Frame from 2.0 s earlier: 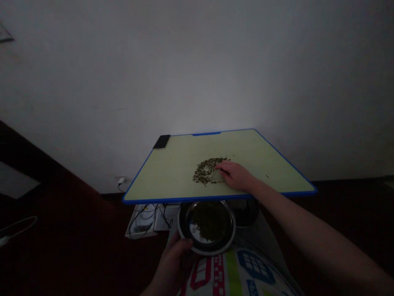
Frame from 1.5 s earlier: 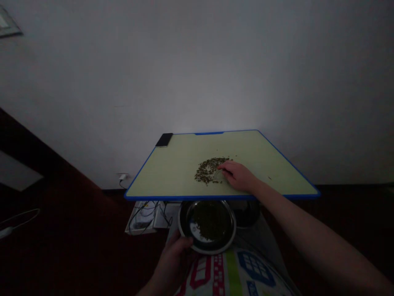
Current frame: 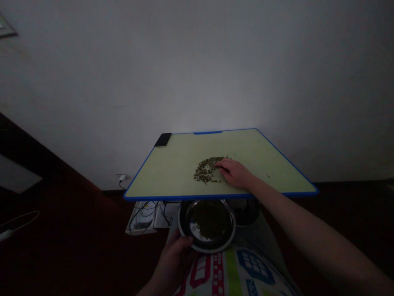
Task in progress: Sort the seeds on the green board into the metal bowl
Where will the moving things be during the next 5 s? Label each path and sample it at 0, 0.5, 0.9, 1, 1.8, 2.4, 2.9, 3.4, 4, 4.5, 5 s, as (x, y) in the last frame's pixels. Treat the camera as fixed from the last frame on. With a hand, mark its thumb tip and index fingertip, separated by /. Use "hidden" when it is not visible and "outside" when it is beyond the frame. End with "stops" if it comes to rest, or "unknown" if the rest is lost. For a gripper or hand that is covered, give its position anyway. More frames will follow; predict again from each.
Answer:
small clear plastic scraper: (217, 173) (217, 175) (216, 176) (217, 176) (227, 178) (215, 183) (210, 188) (208, 195) (220, 177) stops
right hand: (221, 170)/(214, 168) (222, 171)/(215, 170) (222, 172)/(215, 170) (222, 172)/(214, 171) (233, 176)/(231, 172) (219, 180)/(217, 177) (215, 184)/(212, 181) (212, 194)/(206, 191) (225, 175)/(220, 172) (222, 174)/(218, 172) (222, 174)/(218, 171)

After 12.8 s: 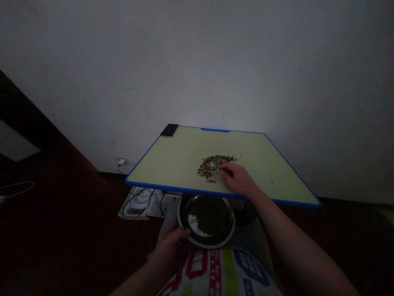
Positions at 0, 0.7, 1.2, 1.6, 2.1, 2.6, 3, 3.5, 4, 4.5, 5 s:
small clear plastic scraper: (217, 174) (217, 174) (216, 174) (214, 175) (215, 175) (215, 174) (214, 175) (211, 175) (208, 180) (215, 179) (208, 179)
right hand: (223, 173)/(218, 170) (224, 173)/(218, 170) (222, 172)/(217, 169) (222, 174)/(216, 170) (221, 173)/(215, 170) (221, 173)/(215, 169) (219, 173)/(214, 169) (215, 173)/(210, 170) (213, 177)/(208, 174) (222, 177)/(216, 174) (214, 176)/(210, 173)

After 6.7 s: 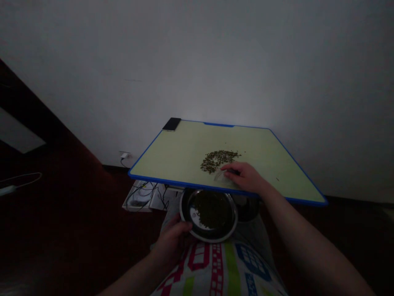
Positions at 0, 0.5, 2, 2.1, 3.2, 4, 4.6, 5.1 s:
metal bowl with green seeds: (209, 213) (212, 213) (198, 204) (198, 203) (203, 196) stops
metal bowl with shiny bottom: (247, 208) (247, 208) (247, 208) (247, 208) (247, 208) (243, 205) (241, 210) (237, 214)
small clear plastic scraper: (219, 175) (229, 169) (230, 173) (230, 173) (231, 172) (241, 163) (241, 155) (245, 156)
left hand: (193, 226)/(193, 210) (193, 227)/(192, 205) (181, 215)/(179, 208) (180, 213)/(179, 208) (207, 218)/(204, 221) (227, 202)/(229, 202) (210, 219)/(211, 214) (211, 225)/(210, 221)
right hand: (226, 174)/(219, 171) (235, 167)/(231, 164) (237, 171)/(233, 168) (237, 171)/(233, 169) (237, 171)/(233, 168) (247, 160)/(244, 158) (248, 153)/(245, 151) (253, 156)/(247, 152)

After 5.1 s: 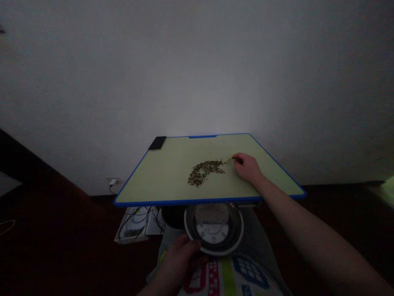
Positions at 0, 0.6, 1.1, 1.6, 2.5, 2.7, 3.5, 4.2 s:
right hand: (236, 162)/(231, 159) (233, 162)/(226, 158) (231, 163)/(225, 160) (234, 165)/(227, 162) (236, 167)/(230, 164) (235, 167)/(230, 163) (235, 168)/(229, 165) (234, 170)/(228, 166)

